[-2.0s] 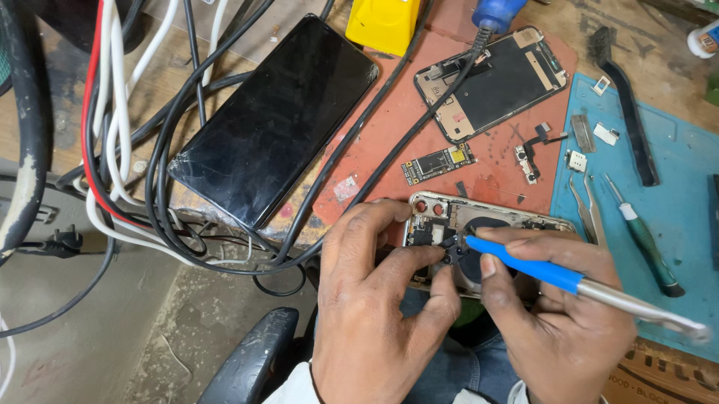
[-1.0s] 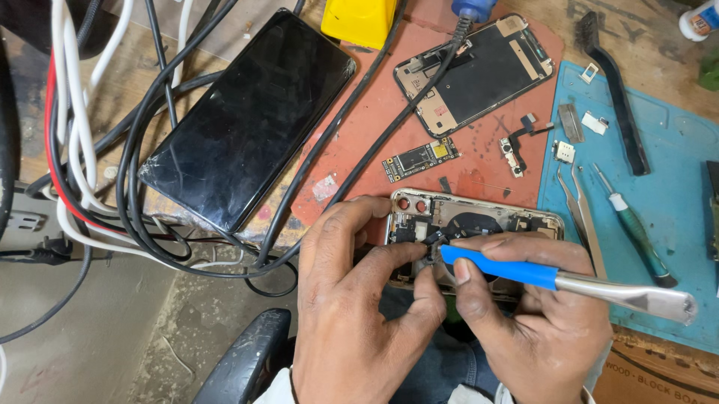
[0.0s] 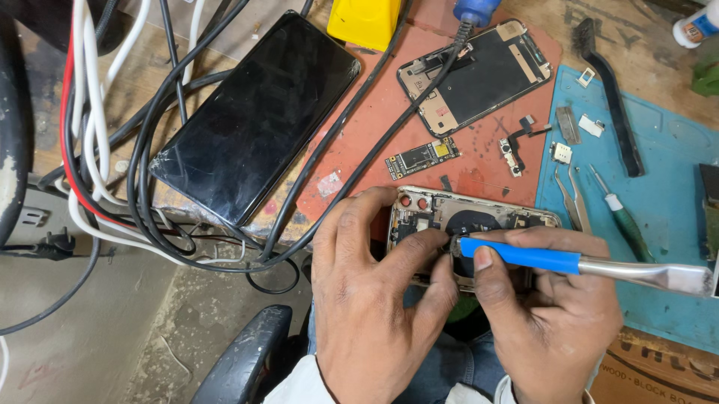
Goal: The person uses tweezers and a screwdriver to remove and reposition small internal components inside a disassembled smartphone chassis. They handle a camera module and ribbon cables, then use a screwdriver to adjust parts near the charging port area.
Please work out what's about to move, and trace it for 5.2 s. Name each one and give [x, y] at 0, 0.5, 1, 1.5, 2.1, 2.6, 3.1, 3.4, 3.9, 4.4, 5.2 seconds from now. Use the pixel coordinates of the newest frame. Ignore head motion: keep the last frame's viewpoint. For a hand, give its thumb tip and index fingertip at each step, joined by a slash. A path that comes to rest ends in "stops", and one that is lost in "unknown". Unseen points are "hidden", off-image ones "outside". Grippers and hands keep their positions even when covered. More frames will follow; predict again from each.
blue-handled metal brush tool: [573, 263] [717, 253] [660, 201] stops
dual-lens camera module: [449, 246] [453, 246] [480, 280] [479, 303] [468, 304] [459, 306] [462, 303] [463, 306] [462, 300] [474, 260] [421, 222]
curved metal tweezers: [575, 209] [575, 209] [575, 209] [575, 209] [575, 209] [575, 209] [575, 209] [575, 209] [575, 209] [583, 209] [702, 268]
left hand: [445, 273]/[438, 237] [442, 273]/[433, 239] [461, 308]/[455, 270] [458, 325]/[454, 283] [430, 302]/[438, 265] [470, 327]/[449, 269] [459, 329]/[446, 272] [457, 330]/[448, 273] [457, 330]/[445, 274] [468, 288]/[453, 243] [420, 248]/[400, 203]
right hand: [489, 256]/[527, 233] [662, 251]/[694, 220] [610, 280]/[610, 251] [520, 314]/[521, 290] [531, 341]/[538, 307] [502, 320]/[522, 281] [506, 318]/[525, 276] [513, 316]/[515, 285] [501, 302]/[501, 266] [580, 243]/[615, 233] [661, 264]/[696, 280]

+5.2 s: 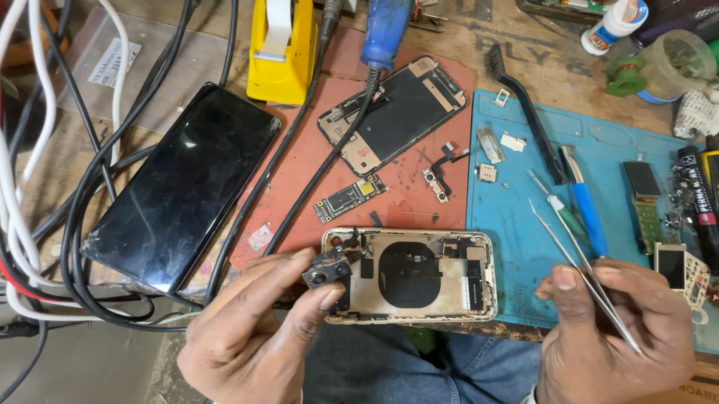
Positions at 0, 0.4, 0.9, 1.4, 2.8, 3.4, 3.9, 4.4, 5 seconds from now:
dual-lens camera module: [328, 270] [338, 295] [342, 254] [337, 257] [350, 268] [350, 268] [350, 269] [346, 266] [332, 268]
curved metal tweezers: [590, 278] [630, 300] [536, 308] [444, 308] [460, 314] [456, 316] [460, 312] [356, 378] [339, 375]
left hand: [330, 295]/[304, 256] [336, 313]/[319, 271] [336, 268]/[320, 211] [342, 290]/[333, 249] [345, 290]/[338, 251] [346, 291]/[340, 252] [346, 289]/[339, 251] [342, 289]/[336, 250] [330, 289]/[324, 248]
right hand: [567, 276]/[599, 287] [634, 308]/[651, 297] [491, 295]/[506, 269] [448, 322]/[471, 288] [434, 317]/[477, 282] [441, 323]/[477, 295] [442, 310]/[488, 287] [389, 382]/[373, 357] [331, 373]/[324, 357]

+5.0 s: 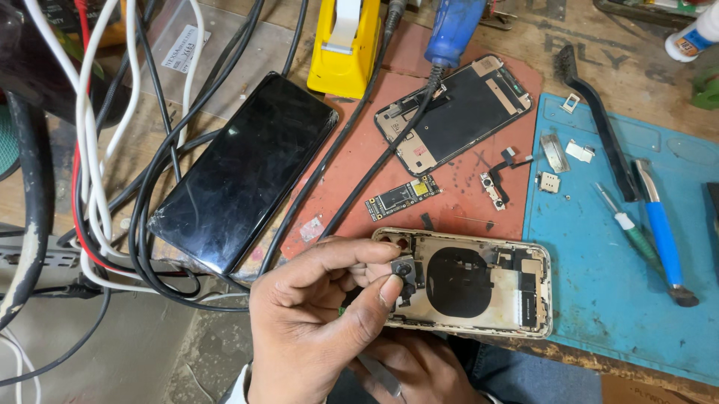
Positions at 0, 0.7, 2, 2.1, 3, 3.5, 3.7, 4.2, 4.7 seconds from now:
dual-lens camera module: [403, 270] [407, 283] [432, 249] [416, 251] [370, 251] [371, 248] [389, 239] [399, 240] [389, 239]
curved metal tweezers: [382, 376] hidden [514, 303] [481, 299] [405, 287] [545, 325] [614, 344] [598, 335] [583, 338]
left hand: [389, 290]/[384, 247] [393, 298]/[387, 254] [371, 290]/[352, 236] [355, 291]/[343, 246] [202, 323]/[281, 249] [385, 334]/[362, 275] [433, 336]/[387, 238] [422, 340]/[397, 239] [425, 337]/[394, 244]
right hand: [370, 372]/[364, 355] outside/[444, 401] [479, 283]/[476, 258] [479, 285]/[456, 250] [434, 286]/[397, 248] [559, 277]/[562, 250] [678, 303]/[598, 297] [623, 334]/[556, 311] [614, 347]/[555, 311]

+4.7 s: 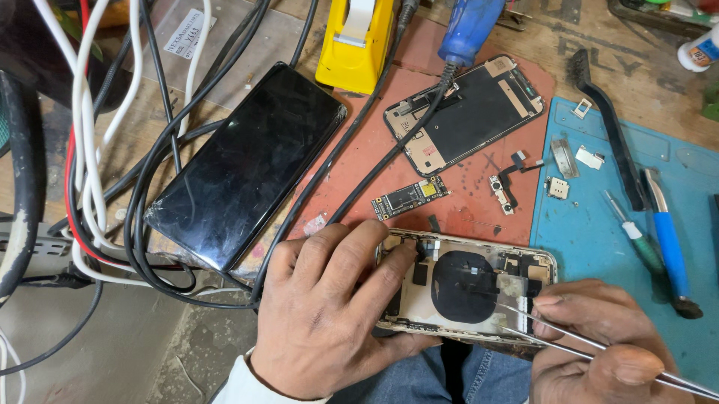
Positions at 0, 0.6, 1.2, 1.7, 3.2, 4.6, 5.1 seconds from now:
dual-lens camera module: [399, 241] [407, 253] stops
curved metal tweezers: [595, 351] [626, 336] [648, 337] [644, 327] [615, 291] [597, 239] [597, 242]
left hand: [432, 344]/[404, 247] [416, 353]/[368, 197] [429, 371]/[394, 226] [426, 356]/[391, 231] [342, 401]/[331, 220] [384, 304]/[366, 232] [348, 327]/[353, 218]
right hand: [632, 363]/[564, 321] [620, 350]/[605, 319] [634, 338]/[629, 331] [670, 352]/[666, 331] [586, 265]/[618, 271] [575, 230]/[599, 223] [576, 234]/[605, 224]

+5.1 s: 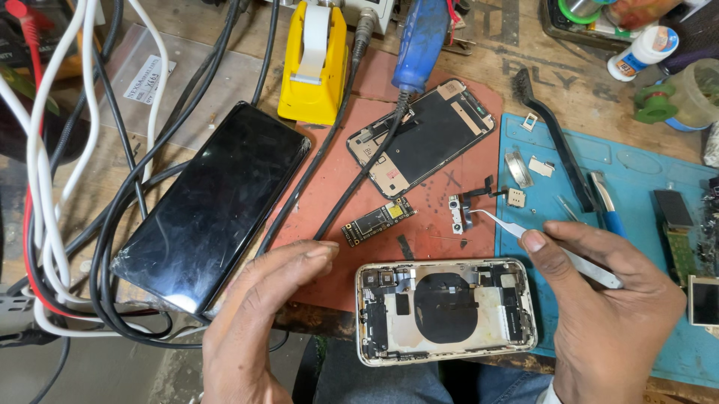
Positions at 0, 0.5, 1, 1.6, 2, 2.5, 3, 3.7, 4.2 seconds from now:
curved metal tweezers: [550, 248] [557, 251] [553, 245] [538, 256] [544, 257] [493, 344] [470, 354] stops
small camera and sensor strip with ribbon cables: [460, 213] [470, 217] [470, 215] [456, 229] [458, 229] [393, 309] [371, 319] stops
open smartphone chassis: [446, 310] [445, 311] [446, 311] [445, 308] [446, 309] [437, 309] [424, 309] stops
left hand: [308, 366]/[316, 252] [398, 387]/[352, 248] [390, 382]/[360, 245] [389, 378]/[358, 246] [391, 376]/[360, 246] [385, 382]/[350, 245] [375, 389]/[324, 238] [378, 385]/[324, 236] [378, 383]/[327, 238]
right hand: [531, 242]/[555, 231] [541, 241]/[567, 232] [534, 238]/[552, 227] [516, 250]/[538, 237] [527, 255]/[551, 241] [474, 331]/[491, 308] [458, 343]/[473, 340] [453, 346]/[468, 333] [450, 345]/[468, 337]

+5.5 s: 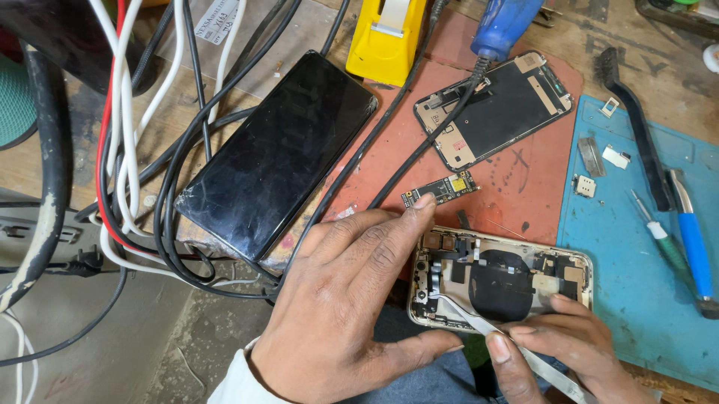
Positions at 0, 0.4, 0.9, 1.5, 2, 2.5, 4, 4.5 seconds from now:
curved metal tweezers: [517, 349] [516, 348] [517, 344] [513, 349] [516, 350] [509, 342] [505, 334] [501, 329]
small camera and sensor strip with ribbon cables: [424, 281] [423, 280] [426, 277] [424, 278] [422, 279] [422, 278] [427, 265] [431, 264]
left hand: [451, 347]/[419, 197] [450, 346]/[420, 198] [443, 343]/[422, 208] [443, 340]/[422, 205] [447, 346]/[424, 208] [422, 315]/[428, 204] [432, 287]/[432, 193] [437, 285]/[436, 197]
right hand: [507, 342]/[528, 326] [507, 336]/[525, 323] [505, 333]/[518, 329] [496, 332]/[508, 330] [502, 333]/[516, 327] [494, 335]/[520, 318] [482, 321]/[517, 313] [472, 315]/[492, 281]

